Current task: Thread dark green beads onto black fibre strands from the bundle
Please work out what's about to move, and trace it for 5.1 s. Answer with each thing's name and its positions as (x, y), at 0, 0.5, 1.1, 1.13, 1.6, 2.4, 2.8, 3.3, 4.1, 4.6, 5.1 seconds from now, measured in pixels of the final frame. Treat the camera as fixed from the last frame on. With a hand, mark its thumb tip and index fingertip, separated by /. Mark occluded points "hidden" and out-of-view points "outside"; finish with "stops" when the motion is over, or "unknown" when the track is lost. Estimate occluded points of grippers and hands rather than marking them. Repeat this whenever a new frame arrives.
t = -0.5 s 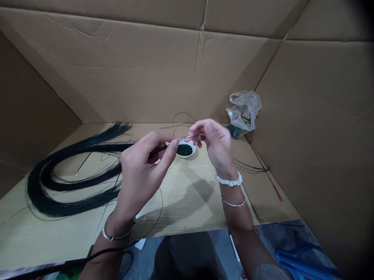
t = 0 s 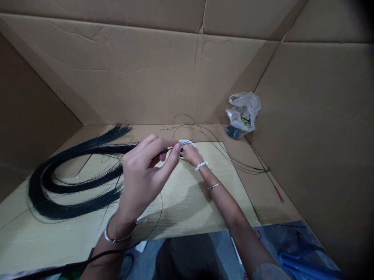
thin black fibre strands: (167, 150) (166, 148) (161, 150) (161, 151) (160, 152) (161, 153) (161, 153) (161, 153) (162, 155) stops
left hand: (178, 148)/(178, 151) (177, 147)/(176, 151) (172, 148)/(173, 151) (172, 148)/(173, 152) (171, 148)/(171, 153) (172, 150)/(172, 154) (171, 150)/(171, 155) (171, 151)/(173, 154) stops

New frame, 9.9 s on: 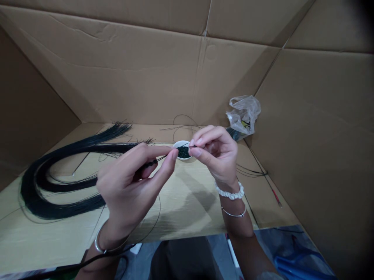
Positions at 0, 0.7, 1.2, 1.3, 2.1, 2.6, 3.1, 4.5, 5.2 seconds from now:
thin black fibre strands: (162, 158) (162, 159) (163, 160) (163, 160) (165, 162) (166, 162) (168, 164) (163, 161) (165, 153)
dark green bead: (195, 146) (194, 146) (194, 146) (194, 147) (193, 149) (192, 149) (189, 156) (185, 151) hidden
left hand: (173, 155)/(174, 152) (173, 156)/(174, 154) (173, 157)/(175, 157) (173, 158)/(174, 158) (176, 159)/(178, 159) (177, 158)/(178, 160) (182, 160)/(180, 162) (180, 151)/(181, 159) (180, 147)/(177, 153)
right hand: (188, 153)/(197, 147) (188, 152)/(197, 147) (188, 153)/(197, 148) (189, 154)/(197, 149) (188, 156)/(194, 149) (188, 156)/(194, 147) (186, 162)/(192, 153) (185, 152)/(186, 155) unknown

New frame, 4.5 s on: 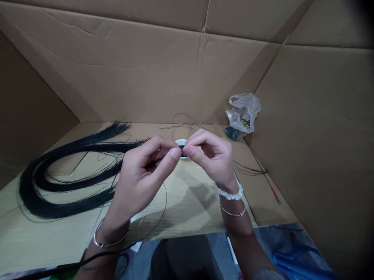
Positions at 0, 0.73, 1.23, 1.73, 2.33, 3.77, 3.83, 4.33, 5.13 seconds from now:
thin black fibre strands: (160, 159) (162, 152) (160, 152) (161, 152) (158, 148) (162, 148) stops
left hand: (178, 150)/(179, 157) (178, 146)/(175, 152) (175, 145)/(174, 150) (177, 147)/(175, 151) (171, 143)/(170, 144) (174, 146)/(173, 145) stops

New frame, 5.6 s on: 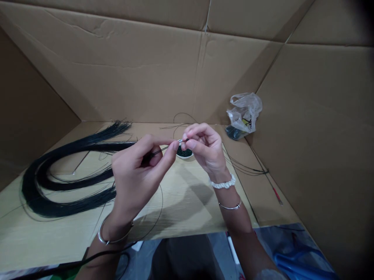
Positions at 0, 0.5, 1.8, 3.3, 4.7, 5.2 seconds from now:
dark green bead: (187, 140) (187, 143) (184, 146) (175, 146) hidden hidden
right hand: (184, 145)/(188, 136) (187, 145)/(193, 122) (184, 147)/(188, 125) (191, 137)/(191, 141) (179, 145)/(180, 147) (188, 126)/(185, 125)

